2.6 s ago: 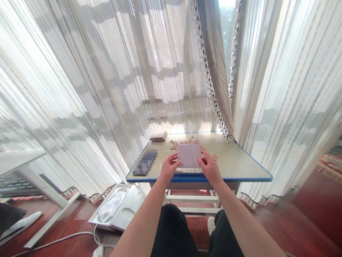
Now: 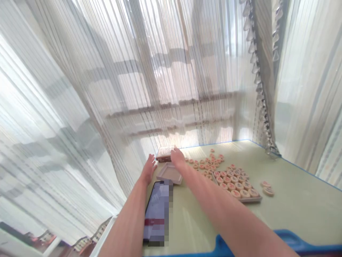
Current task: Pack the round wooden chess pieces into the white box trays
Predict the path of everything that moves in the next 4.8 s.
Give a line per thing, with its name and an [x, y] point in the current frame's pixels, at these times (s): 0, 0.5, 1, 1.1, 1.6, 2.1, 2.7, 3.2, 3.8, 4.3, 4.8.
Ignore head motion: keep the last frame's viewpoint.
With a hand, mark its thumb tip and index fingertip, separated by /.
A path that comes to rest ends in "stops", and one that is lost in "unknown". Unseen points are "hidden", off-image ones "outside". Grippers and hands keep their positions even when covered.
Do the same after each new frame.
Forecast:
printed chess box lid: [166, 152] [164, 153] [166, 149] [169, 146] [229, 161] [239, 180] [238, 181] [249, 193] [248, 196] [309, 229] [327, 199]
box tray full of chess pieces: [237, 186] [237, 186] [237, 186] [237, 186] [237, 186] [245, 196] hidden hidden hidden hidden hidden
right hand: [170, 152]/[169, 151] [171, 154]/[175, 150] [170, 152]/[172, 147] [174, 151]/[177, 146] [243, 172]/[238, 155] [255, 192]/[246, 179] [254, 199]/[243, 178] [262, 203]/[257, 193] [259, 208]/[246, 186] outside/[299, 212] outside/[323, 190]

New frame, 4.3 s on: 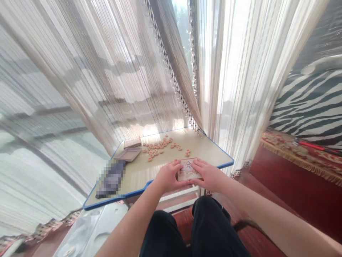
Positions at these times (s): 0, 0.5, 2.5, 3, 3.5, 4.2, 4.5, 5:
white box tray: [129, 154] [129, 154] [129, 154] [129, 154] [129, 154] [125, 159] [131, 153] [155, 145]
printed chess box lid: [188, 170] [205, 156] [183, 129] [183, 130] [183, 133] stops
left hand: [190, 184]/[185, 171] [209, 165]/[201, 159] [182, 134]/[179, 133] [183, 133]/[178, 128] [159, 143]/[159, 141] [138, 157]/[134, 152] [136, 156]/[139, 154] [152, 153]/[155, 152]
right hand: [191, 182]/[190, 164] [211, 163]/[208, 153] [189, 135]/[187, 132] [190, 135]/[188, 133] [190, 139]/[189, 142] [157, 152]/[154, 150] [161, 149]/[159, 149] [164, 144]/[165, 139]

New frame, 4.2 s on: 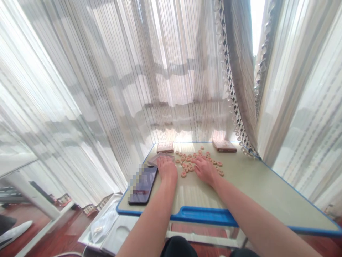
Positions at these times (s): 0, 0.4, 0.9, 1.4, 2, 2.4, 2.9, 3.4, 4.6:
white box tray: [159, 160] [166, 156] [193, 154] [195, 156] [205, 184] [203, 182] stops
left hand: [172, 162]/[168, 155] [170, 161]/[173, 159] [190, 164]/[192, 162] [193, 165]/[186, 154] [186, 160]/[185, 161] [183, 161]/[184, 162] [182, 159]/[183, 160] [183, 151]/[188, 150] [178, 158]/[185, 154]
right hand: [195, 163]/[191, 159] [199, 160]/[196, 159] [203, 155]/[203, 149] [205, 156]/[204, 150] [216, 176]/[214, 167] [215, 180]/[212, 180] [199, 164]/[196, 165] [210, 161]/[207, 165] [216, 158]/[217, 161]

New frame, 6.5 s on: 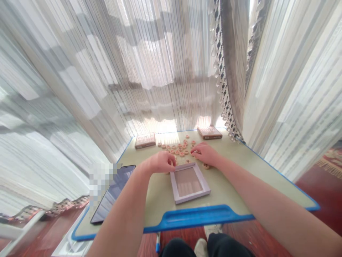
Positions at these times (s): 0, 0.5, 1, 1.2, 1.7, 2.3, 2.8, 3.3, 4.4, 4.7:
white box tray: [189, 183] [193, 182] [196, 184] stops
round wooden chess piece: hidden [198, 152] [187, 182] [186, 180] [187, 180] [183, 176] [184, 176] [185, 179] stops
left hand: [173, 170]/[174, 169] [179, 168]/[178, 169] [176, 169]/[174, 171] [178, 170]/[177, 172] [179, 169]/[180, 171] [178, 169]/[179, 171] [178, 169]/[178, 171] [177, 156]/[175, 161] [180, 151]/[178, 157] [181, 151]/[179, 157]
right hand: [193, 153]/[191, 154] [193, 155]/[190, 150] [192, 178]/[187, 181] [191, 177]/[186, 175] [190, 179]/[186, 176] [186, 173]/[183, 173] [185, 174]/[183, 174] [187, 160]/[184, 158] [195, 146]/[195, 142] [197, 146]/[194, 144]

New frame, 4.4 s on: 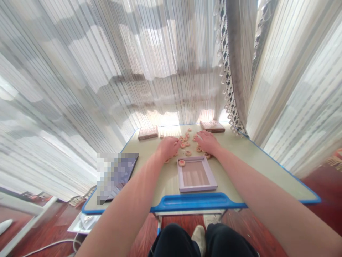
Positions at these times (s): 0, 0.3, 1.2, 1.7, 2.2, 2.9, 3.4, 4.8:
white box tray: [196, 174] [196, 174] [197, 175] [197, 179] [194, 165] [195, 162] [195, 163] [197, 165]
round wooden chess piece: hidden hidden [195, 142] [187, 160] [189, 163] [187, 161] [186, 161] [184, 159]
left hand: [181, 142]/[178, 147] [182, 142]/[179, 148] [183, 154]/[182, 158] [184, 161]/[179, 163] [179, 152]/[178, 156] [183, 148]/[181, 152] stops
right hand: [196, 138]/[196, 135] [198, 138]/[195, 136] [194, 144]/[189, 140] [190, 162]/[183, 164] [191, 163]/[185, 162] [193, 162]/[190, 161] [186, 166]/[189, 159] [188, 160]/[183, 159]

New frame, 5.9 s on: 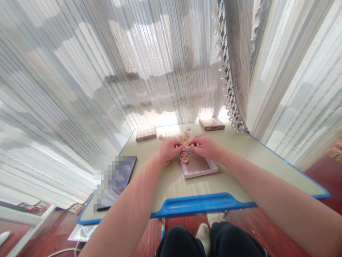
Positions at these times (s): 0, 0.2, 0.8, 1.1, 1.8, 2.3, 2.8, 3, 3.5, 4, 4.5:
round wooden chess piece: hidden hidden hidden hidden hidden [191, 145] [190, 155] [190, 156] [184, 151] [183, 152] [188, 153]
left hand: [182, 146]/[182, 149] [174, 141]/[177, 140] [174, 140]/[177, 141] [175, 141]/[178, 143] [180, 148]/[180, 150] [181, 151]/[181, 154] [177, 149]/[176, 152] [177, 150]/[176, 152] [178, 150]/[177, 153] [180, 145]/[175, 153] [178, 146]/[175, 153]
right hand: [192, 148]/[188, 148] [196, 140]/[192, 140] [191, 141]/[189, 141] [193, 142]/[193, 143] [193, 144]/[192, 138] [190, 145]/[189, 145] [191, 153]/[189, 152] [191, 157]/[189, 155] [185, 153]/[184, 151] [183, 155]/[181, 153] [190, 153]/[187, 156]

